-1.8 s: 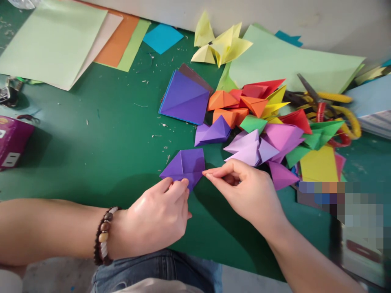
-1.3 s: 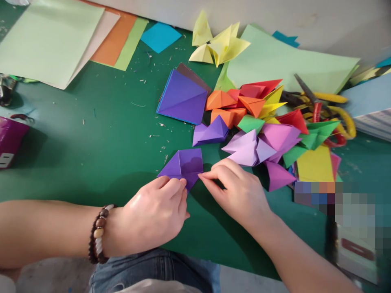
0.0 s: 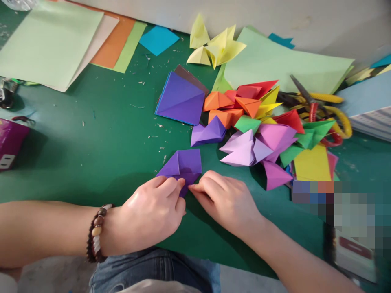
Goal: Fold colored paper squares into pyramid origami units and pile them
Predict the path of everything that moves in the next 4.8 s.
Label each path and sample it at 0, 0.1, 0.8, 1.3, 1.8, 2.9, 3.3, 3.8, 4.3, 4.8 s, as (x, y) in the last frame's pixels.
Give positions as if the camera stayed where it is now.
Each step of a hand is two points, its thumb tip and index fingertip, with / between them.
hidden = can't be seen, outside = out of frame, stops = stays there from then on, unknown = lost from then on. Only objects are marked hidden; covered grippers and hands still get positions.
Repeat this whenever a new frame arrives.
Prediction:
purple folded paper square: (181, 169) (182, 169) (189, 166) (191, 168) (191, 167) stops
left hand: (182, 205)/(174, 202) (183, 205)/(175, 202) (183, 190)/(183, 188) (177, 185)/(180, 181) (174, 195)/(182, 186) (174, 197)/(181, 187) (177, 199)/(189, 187) (177, 202)/(181, 189) (178, 205)/(178, 193) (178, 204)/(184, 188)
right hand: (194, 186)/(198, 195) (191, 192)/(196, 203) (220, 169)/(207, 163) (216, 177)/(202, 179) (205, 181)/(202, 180) (195, 171)/(201, 178) (194, 172)/(201, 178) (195, 170)/(201, 178) (196, 170)/(199, 174) (203, 178)/(207, 190)

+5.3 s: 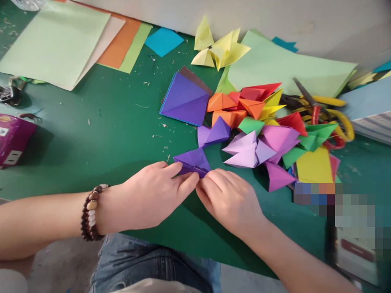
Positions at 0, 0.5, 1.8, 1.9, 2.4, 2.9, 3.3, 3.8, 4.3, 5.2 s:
purple folded paper square: (193, 164) (194, 165) (187, 166) (185, 176) (193, 187) (192, 183) stops
left hand: (179, 197)/(193, 180) (179, 195)/(194, 178) (189, 205)/(191, 186) (199, 217)/(195, 191) (220, 228)/(211, 197) (225, 232)/(212, 195) stops
right hand: (201, 181)/(206, 194) (192, 189)/(194, 197) (210, 171)/(205, 168) (212, 171)/(204, 167) (215, 176)/(212, 170) (209, 179)/(210, 180) (209, 179)/(222, 181) (210, 177)/(227, 184) (207, 165)/(225, 176) (205, 167)/(208, 170)

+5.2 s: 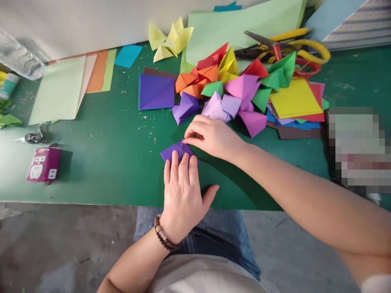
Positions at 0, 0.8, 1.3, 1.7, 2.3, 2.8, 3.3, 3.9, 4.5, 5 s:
purple folded paper square: (178, 153) (179, 153) (179, 152) (185, 133) (190, 135) stops
left hand: (215, 184)/(195, 159) (215, 184)/(197, 161) (201, 180)/(195, 164) (176, 130)/(173, 125) (186, 125)/(183, 135) (177, 117)/(172, 127) (174, 115)/(168, 126) stops
right hand: (185, 138)/(189, 140) (192, 147)/(197, 150) (189, 144)/(179, 133) (196, 114)/(192, 112) (200, 102)/(206, 123) (204, 103)/(209, 125) (201, 106)/(202, 124) (201, 102)/(197, 124) (207, 117)/(208, 120) (204, 110)/(195, 120)

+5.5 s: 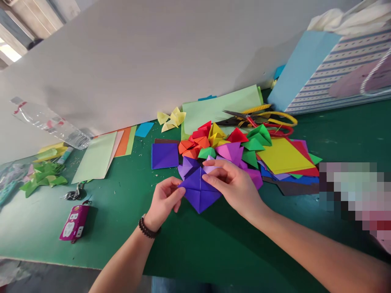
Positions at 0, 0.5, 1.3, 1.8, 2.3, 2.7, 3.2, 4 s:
purple folded paper square: (200, 190) (191, 178) (195, 191) (193, 197) (185, 200) (188, 190) (198, 190) (199, 185)
left hand: (186, 187)/(183, 191) (182, 182)/(180, 187) (191, 188)/(188, 196) (191, 188)/(187, 201) (187, 195)/(189, 189) (185, 196)/(186, 188) (189, 201)/(176, 172) (199, 201)/(175, 172)
right hand: (201, 175)/(200, 167) (204, 179)/(196, 166) (200, 179)/(196, 179) (199, 192)/(193, 190) (199, 205)/(190, 199) (199, 190)/(194, 188) (208, 178)/(204, 179) (212, 174)/(208, 175)

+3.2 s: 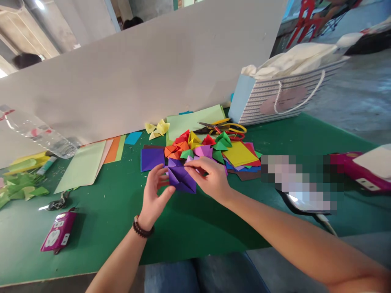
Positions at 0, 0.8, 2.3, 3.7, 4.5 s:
purple folded paper square: (181, 179) (181, 174) (172, 182) (180, 179) (166, 180)
left hand: (175, 188)/(164, 168) (183, 189)/(163, 165) (173, 180)/(173, 179) (170, 180)/(171, 185) (157, 179)/(154, 190)
right hand: (188, 168)/(185, 170) (191, 166)/(187, 166) (181, 173)/(176, 167) (183, 168)/(187, 171) (192, 164)/(188, 159)

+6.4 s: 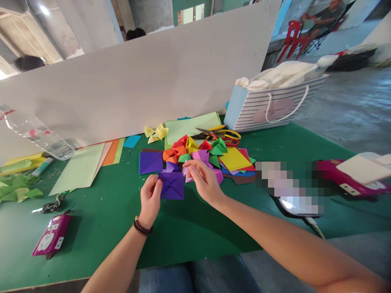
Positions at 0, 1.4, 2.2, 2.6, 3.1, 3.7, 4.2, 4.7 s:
purple folded paper square: (171, 186) (174, 188) (176, 176) (172, 173) (172, 181) (174, 185) (174, 187) (176, 189)
left hand: (162, 180)/(160, 191) (170, 183)/(170, 185) (165, 186)/(174, 188) (162, 185)/(173, 184) (172, 185)/(178, 190) (174, 184)/(175, 186) (171, 183)/(174, 184) (172, 183)/(175, 182)
right hand: (189, 167)/(184, 169) (181, 177)/(180, 154) (186, 165)/(185, 141) (186, 171)/(178, 164) (179, 178)/(173, 170) (178, 177)/(172, 172) (177, 181)/(171, 176) (178, 181)/(172, 178)

